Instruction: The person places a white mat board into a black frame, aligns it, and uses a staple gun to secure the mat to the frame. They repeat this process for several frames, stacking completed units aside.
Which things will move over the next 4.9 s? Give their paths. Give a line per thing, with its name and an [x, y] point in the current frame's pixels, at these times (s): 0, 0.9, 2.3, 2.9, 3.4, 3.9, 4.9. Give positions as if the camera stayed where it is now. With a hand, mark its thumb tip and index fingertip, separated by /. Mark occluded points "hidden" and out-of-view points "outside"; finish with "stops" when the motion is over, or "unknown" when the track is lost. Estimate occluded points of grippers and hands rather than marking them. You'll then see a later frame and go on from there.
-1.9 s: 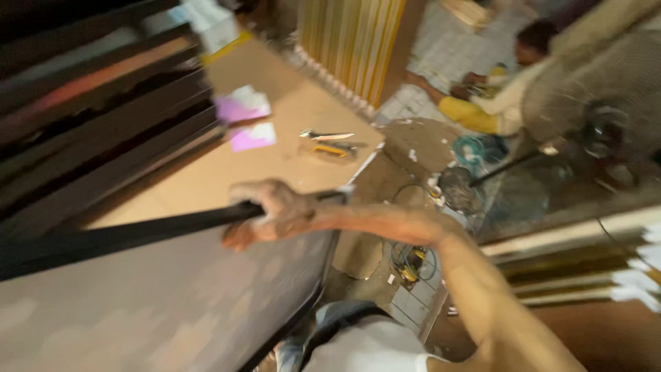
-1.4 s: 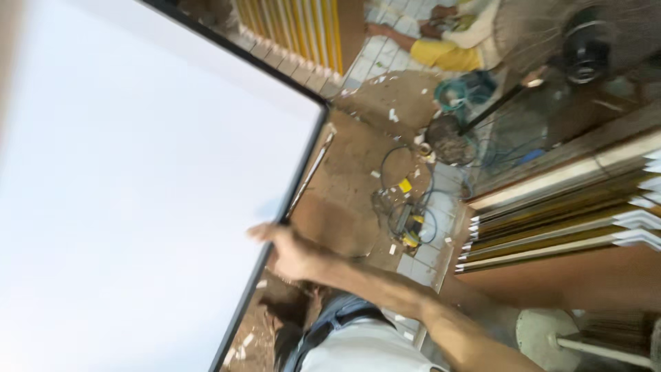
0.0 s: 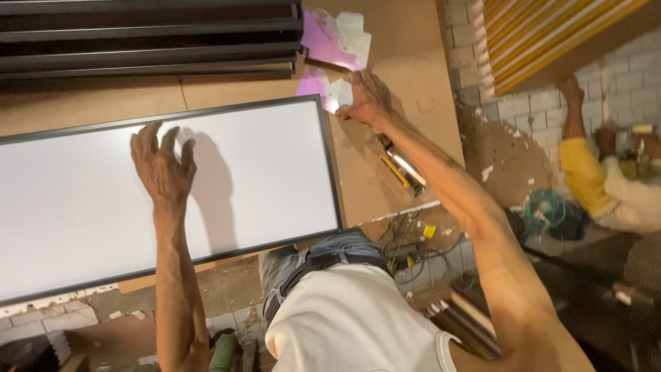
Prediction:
black-framed floral picture with white back: [129, 202] [279, 204] stops
pink and white corner card: [325, 91] [381, 165] [341, 222] [338, 224] [337, 223] [337, 224] [333, 216]
left hand: [188, 144]/[176, 133] [321, 225]/[320, 217] [337, 244]/[334, 237] [331, 240]/[328, 235] [331, 240]/[328, 235] [324, 237]/[321, 226] [333, 236]/[334, 224]
right hand: [338, 114]/[348, 77] [384, 181]/[381, 143] [354, 203]/[355, 202] [347, 205]/[348, 202] [346, 205]/[356, 199] [353, 205]/[347, 201] [335, 207]/[347, 206]

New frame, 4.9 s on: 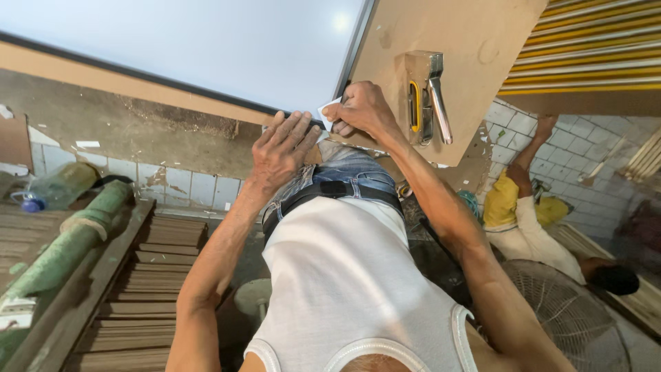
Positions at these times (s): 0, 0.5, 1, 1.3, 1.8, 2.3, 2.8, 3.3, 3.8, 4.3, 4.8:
black-framed floral picture with white back: [186, 36] [186, 36] [186, 36] outside outside outside outside outside outside outside [406, 104]
metal and yellow staple gun: [426, 97] [426, 97] [426, 97] [426, 97] [417, 114] [348, 175] [346, 169] [428, 119] [424, 96] stops
pink and white corner card: [326, 117] [321, 116] [320, 120] [319, 123] [326, 123] [324, 123] [322, 123] [323, 119] [314, 112] [318, 114] [315, 130]
left hand: [307, 139]/[316, 126] [319, 126]/[318, 107] [317, 126]/[310, 114] [316, 127]/[308, 120] [323, 128]/[316, 124] [321, 130]/[316, 124] [320, 129]/[316, 123] [322, 125]/[315, 116] [231, 55]/[229, 43] outside outside
right hand: [326, 109]/[339, 116] [328, 112]/[338, 113] [322, 111]/[332, 115] [330, 114]/[345, 105] [406, 142]/[422, 126] [356, 203]/[363, 187] [345, 178]/[354, 171] [412, 136]/[425, 142] [418, 74]/[447, 50] [340, 136]/[355, 123] [391, 148]/[403, 143]

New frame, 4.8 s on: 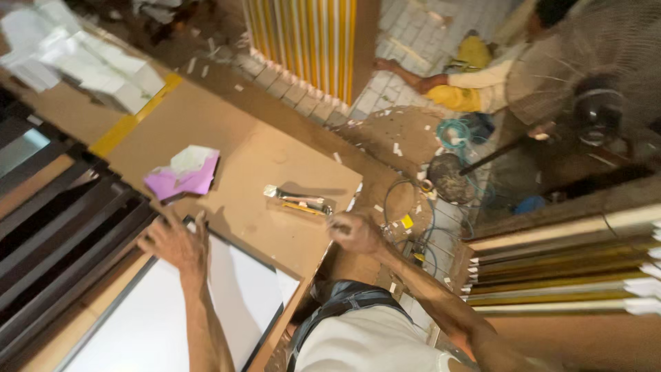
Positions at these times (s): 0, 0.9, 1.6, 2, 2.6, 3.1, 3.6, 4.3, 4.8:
metal and yellow staple gun: [299, 203] [302, 182] stops
pink and white corner card: [184, 173] [180, 172] [266, 220] [265, 257] [249, 262] [203, 206] [201, 203] [200, 190] [207, 218]
left hand: [205, 211]/[163, 205] [205, 198]/[188, 182] [241, 245]/[241, 236] [241, 266]/[243, 255] [228, 265]/[223, 260] [179, 215]/[177, 208] [199, 212]/[185, 204] [183, 204]/[179, 196] [185, 219]/[187, 220]
right hand: [331, 230]/[330, 220] [300, 183]/[299, 184] [288, 205]/[283, 201] [290, 238]/[293, 237] [277, 257]/[271, 237] [222, 202]/[219, 189] [231, 205]/[224, 188] [219, 181]/[214, 167] [222, 215]/[220, 208]

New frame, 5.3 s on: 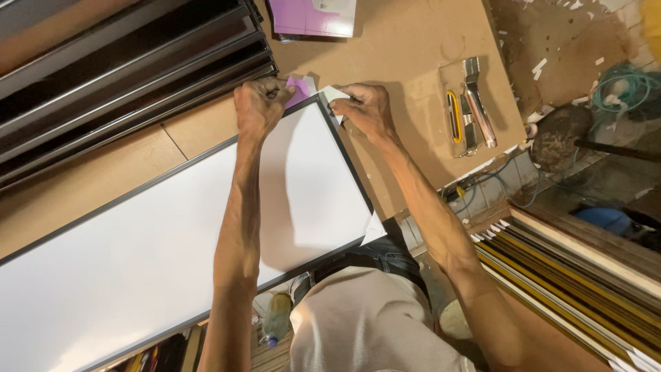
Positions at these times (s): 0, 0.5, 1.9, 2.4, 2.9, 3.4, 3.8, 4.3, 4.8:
pink and white corner card: [316, 93] [315, 101] [315, 92] [324, 82] [320, 75] [312, 75] [307, 87] [318, 83] [323, 85]
left hand: [291, 88]/[287, 85] [288, 97]/[286, 93] [313, 103]/[303, 81] [318, 89]/[308, 73] [317, 80]/[312, 67] [315, 85]/[320, 54] [318, 95]/[317, 69] [350, 123]/[313, 82] [347, 100]/[316, 81]
right hand: [337, 106]/[334, 96] [336, 113]/[335, 113] [332, 107]/[342, 113] [337, 92]/[343, 99] [330, 97]/[331, 84] [319, 100]/[319, 93] [312, 95]/[317, 80] [316, 90]/[308, 62] [322, 91]/[313, 88]

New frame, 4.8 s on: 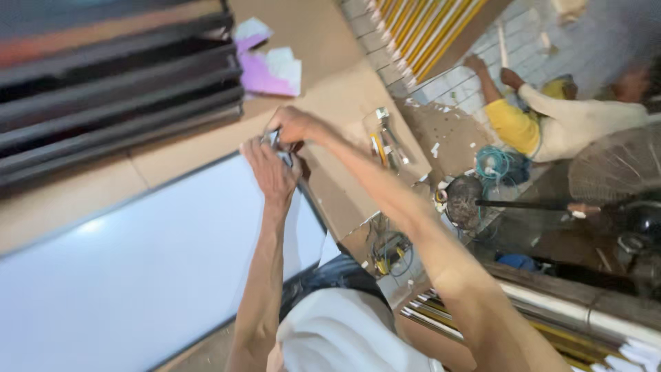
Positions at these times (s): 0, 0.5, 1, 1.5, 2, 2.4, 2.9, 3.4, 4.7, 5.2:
black-framed floral picture with white back: [145, 274] [145, 274] [145, 274] [145, 274] [145, 274] [145, 274] [145, 274] [115, 307] outside outside
metal and yellow staple gun: [386, 141] [386, 141] [380, 137] [309, 120] [308, 125] [303, 123] [350, 113] hidden hidden hidden
pink and white corner card: [329, 250] [329, 250] [329, 250] [329, 250] [329, 250] [325, 251] [319, 252] [314, 254] hidden outside
pink and white corner card: [275, 141] [271, 146] [273, 142] [271, 141] [270, 143] [269, 143] [260, 142] [251, 141] hidden hidden
left hand: [294, 154]/[269, 138] [285, 152]/[264, 142] [280, 144]/[271, 144] [281, 147]/[272, 145] [280, 147]/[274, 145] [281, 146]/[271, 144] [270, 134]/[261, 129] [214, 249]/[199, 262] outside outside
right hand: [275, 144]/[267, 142] [339, 141]/[341, 104] [379, 151]/[375, 145] [334, 116]/[323, 107] [333, 111]/[328, 107] [323, 115]/[320, 111] [343, 109]/[325, 81] [201, 158]/[173, 133] outside unknown

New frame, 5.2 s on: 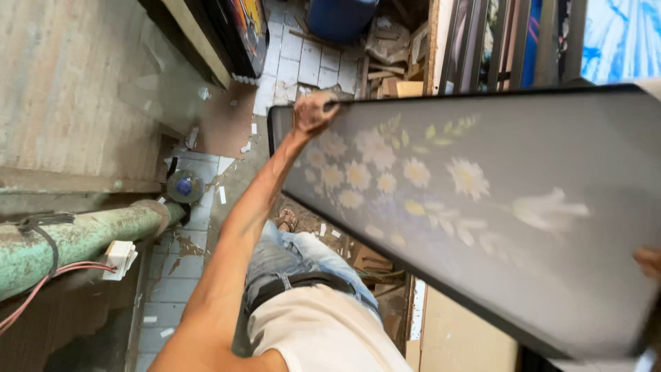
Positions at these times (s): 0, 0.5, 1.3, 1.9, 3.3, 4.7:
black-framed floral picture with white back: [454, 191] [336, 41] [269, 13] [236, 1] [236, 1] hidden
pink and white corner card: [584, 366] [357, 51] outside outside hidden hidden
pink and white corner card: [647, 88] outside outside outside hidden hidden
black-framed blue and white picture: [623, 39] [623, 39] [623, 39] [623, 39] [590, 107] outside
left hand: [351, 102]/[335, 97] [228, 135]/[219, 141] [214, 89]/[217, 100] [246, 85]/[245, 95] [514, 163]/[528, 163] [476, 308]/[486, 308]

